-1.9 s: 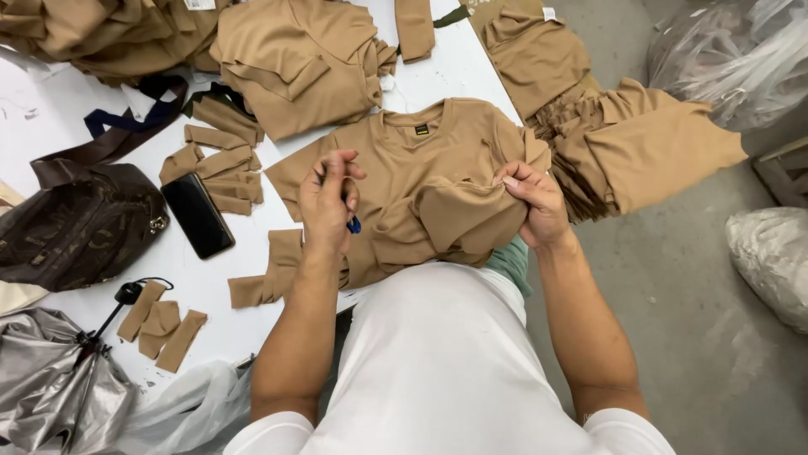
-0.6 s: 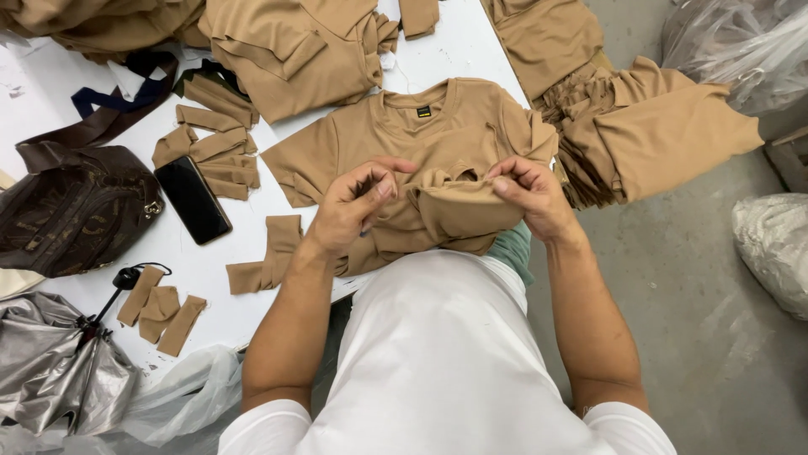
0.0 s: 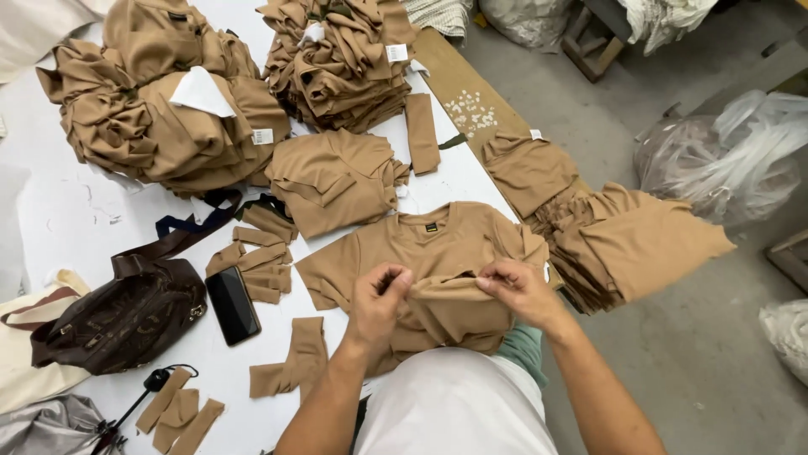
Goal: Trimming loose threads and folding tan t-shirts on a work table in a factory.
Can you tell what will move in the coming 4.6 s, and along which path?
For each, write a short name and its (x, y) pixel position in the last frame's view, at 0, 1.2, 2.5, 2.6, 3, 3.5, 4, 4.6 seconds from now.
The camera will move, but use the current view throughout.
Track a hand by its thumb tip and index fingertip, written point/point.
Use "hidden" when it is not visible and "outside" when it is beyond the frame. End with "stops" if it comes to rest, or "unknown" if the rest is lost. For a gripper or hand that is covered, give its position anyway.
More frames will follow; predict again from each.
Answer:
left hand: (410, 272)/(413, 279) (462, 293)/(460, 298) (451, 318)/(443, 324) (458, 321)/(446, 328) (448, 306)/(447, 309) (440, 306)/(444, 303) (449, 333)/(419, 342) (449, 328)/(423, 340)
right hand: (478, 281)/(479, 282) (487, 303)/(477, 299) (506, 301)/(498, 288) (498, 318)/(490, 282) (449, 333)/(451, 325) (472, 323)/(471, 325) (484, 312)/(497, 323) (495, 307)/(482, 289)

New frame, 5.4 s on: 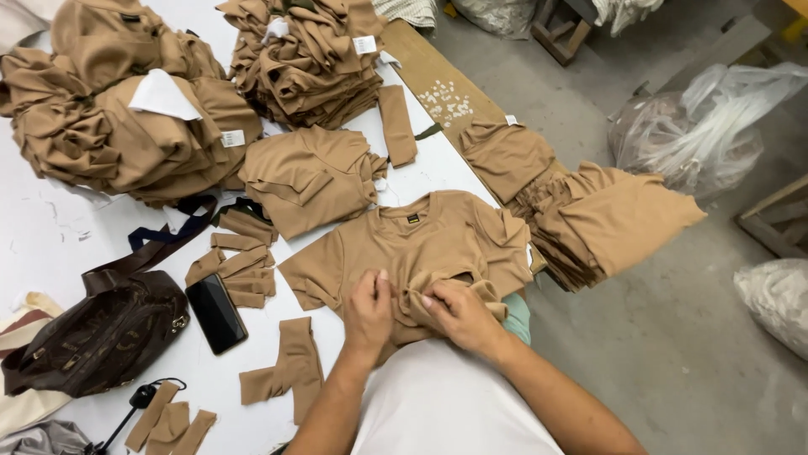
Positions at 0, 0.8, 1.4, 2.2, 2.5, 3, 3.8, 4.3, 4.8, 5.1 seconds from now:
tan t-shirt: (418, 264) (428, 261) (417, 266) (414, 269) (413, 267) (414, 264) (425, 261) (424, 262) (448, 255) (458, 258)
left hand: (382, 273)/(390, 291) (425, 282)/(423, 283) (453, 305)/(446, 306) (459, 305)/(439, 316) (469, 306)/(454, 306) (461, 295)/(441, 323) (444, 322)/(434, 335) (427, 310)/(422, 320) (460, 336)/(437, 340) (438, 332)/(426, 340)
right hand: (423, 297)/(425, 304) (472, 298)/(449, 284) (453, 304)/(451, 294) (482, 281)/(473, 269) (480, 299)/(476, 271) (471, 308)/(470, 287) (455, 318)/(453, 304) (500, 305)/(506, 308) (462, 319)/(455, 310) (475, 330)/(473, 329)

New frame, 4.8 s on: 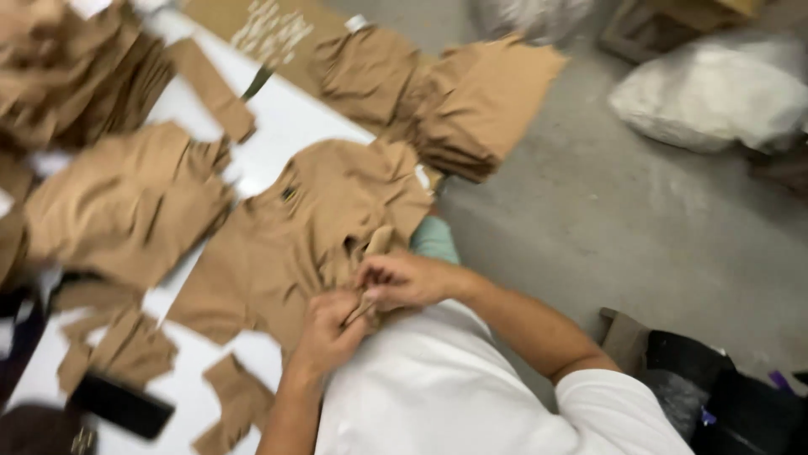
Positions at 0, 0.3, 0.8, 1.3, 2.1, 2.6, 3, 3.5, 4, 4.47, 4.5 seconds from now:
tan t-shirt: (321, 236) (332, 234) (333, 233) (330, 233) (308, 255) (290, 266) (292, 267) (291, 267) (292, 262) stops
blue thread snips: hidden hidden hidden (286, 329) (295, 345) hidden hidden hidden hidden hidden hidden
left hand: (371, 313)/(351, 328) (349, 319)/(339, 334) (377, 309)/(359, 321) (264, 296)/(286, 296) (271, 280)/(281, 309) (327, 295)/(326, 280) (351, 302)/(340, 308) (304, 278)/(311, 301) (336, 273)/(324, 294) (315, 286)/(292, 308) (313, 288)/(291, 310)
right hand: (366, 295)/(357, 287) (383, 300)/(381, 299) (370, 312)/(351, 287) (366, 286)/(359, 290) (394, 259)/(414, 261) (376, 322)/(359, 297) (393, 267)/(392, 268) (351, 267)/(342, 269) (366, 266)/(367, 276) (404, 231)/(406, 244) (406, 224)/(399, 241)

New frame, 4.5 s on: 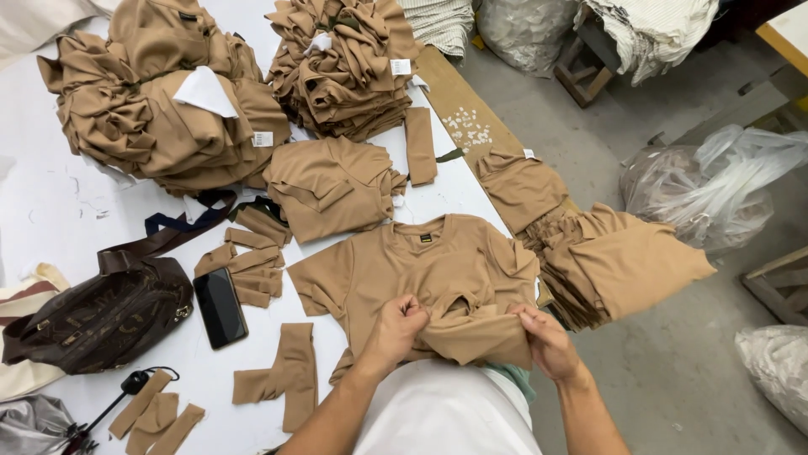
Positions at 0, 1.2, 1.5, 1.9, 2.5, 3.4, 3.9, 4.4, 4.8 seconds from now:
left hand: (424, 315)/(402, 319) (472, 329)/(448, 342) (472, 327)/(448, 341) (474, 329)/(445, 343) (468, 337)/(439, 350) (470, 343)/(439, 359) (486, 360)/(453, 365) (450, 322)/(431, 339) (454, 327)/(431, 344)
right hand: (524, 314)/(507, 324) (471, 348)/(463, 338) (477, 349)/(467, 332) (481, 347)/(470, 336) (471, 339)/(464, 339) (485, 341)/(470, 322) (486, 361)/(469, 329) (501, 364)/(475, 357) (474, 358)/(466, 356)

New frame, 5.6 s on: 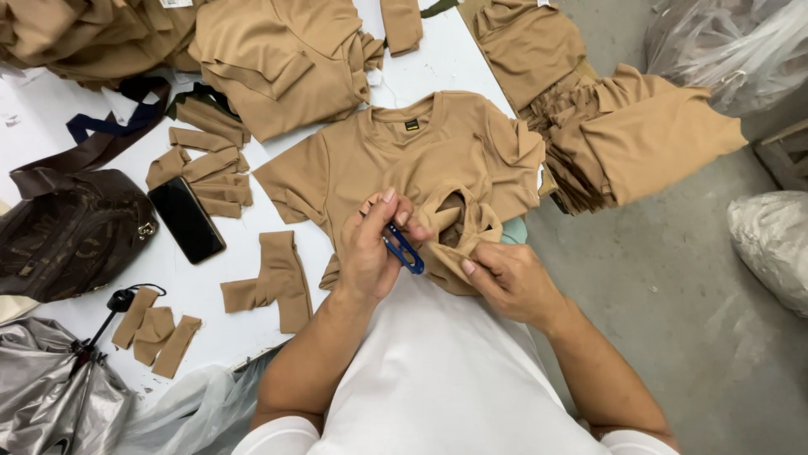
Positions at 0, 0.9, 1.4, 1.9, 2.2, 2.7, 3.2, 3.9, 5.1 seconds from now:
tan t-shirt: (414, 185) (409, 192) (416, 181) (416, 180) (417, 176) (417, 176) (433, 177) (466, 177) (431, 171)
blue thread snips: (401, 248) hidden hidden hidden (410, 254) (377, 236) (378, 232) (380, 226) (407, 215)
left hand: (393, 190)/(398, 208) (402, 236)/(402, 228) (396, 210)/(392, 209) (382, 209)/(395, 197) (425, 222)/(446, 193) (371, 191)/(384, 181) (417, 186)/(413, 183) (392, 186)/(390, 192) (439, 215)/(432, 219)
right hand: (463, 261)/(482, 279) (525, 222)/(516, 214) (481, 180)/(482, 170) (507, 162)/(509, 156) (431, 211)/(436, 190) (592, 238)/(591, 246) (582, 268)/(593, 259) (487, 193)/(486, 182) (472, 234)/(472, 224)

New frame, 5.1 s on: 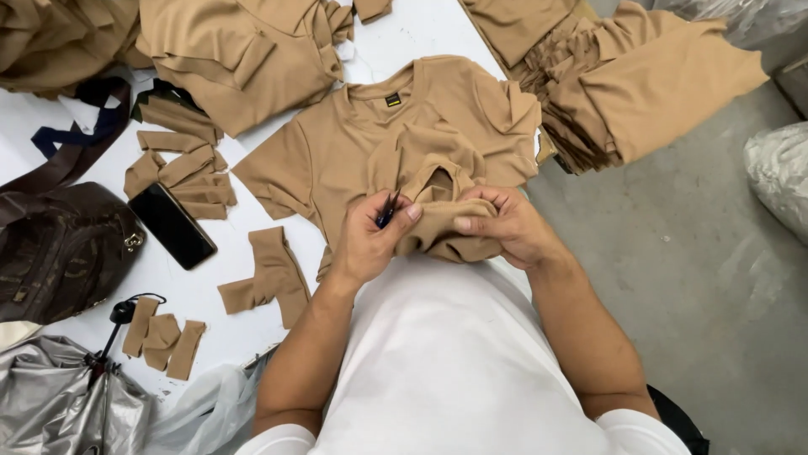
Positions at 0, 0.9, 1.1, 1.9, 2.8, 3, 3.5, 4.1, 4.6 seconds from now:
tan t-shirt: (407, 161) (398, 164) (397, 166) (399, 165) (402, 163) (400, 164) (398, 167) stops
blue thread snips: (386, 211) hidden hidden hidden (417, 251) (416, 254) (404, 243) (364, 226) (410, 232)
left hand: (420, 208)/(413, 213) (443, 244)/(432, 206) (439, 246)/(428, 209) (439, 238)/(428, 203) (436, 242)/(422, 206) (437, 245)/(420, 209) (421, 238)/(416, 203) (393, 219)/(387, 184) (425, 224)/(424, 226)
right hand: (459, 223)/(458, 212) (461, 211)/(447, 202) (460, 213)/(443, 205) (457, 210)/(442, 204) (445, 223)/(444, 210) (438, 233)/(435, 215) (437, 244)/(435, 229) (453, 218)/(450, 220) (438, 233)/(439, 233)

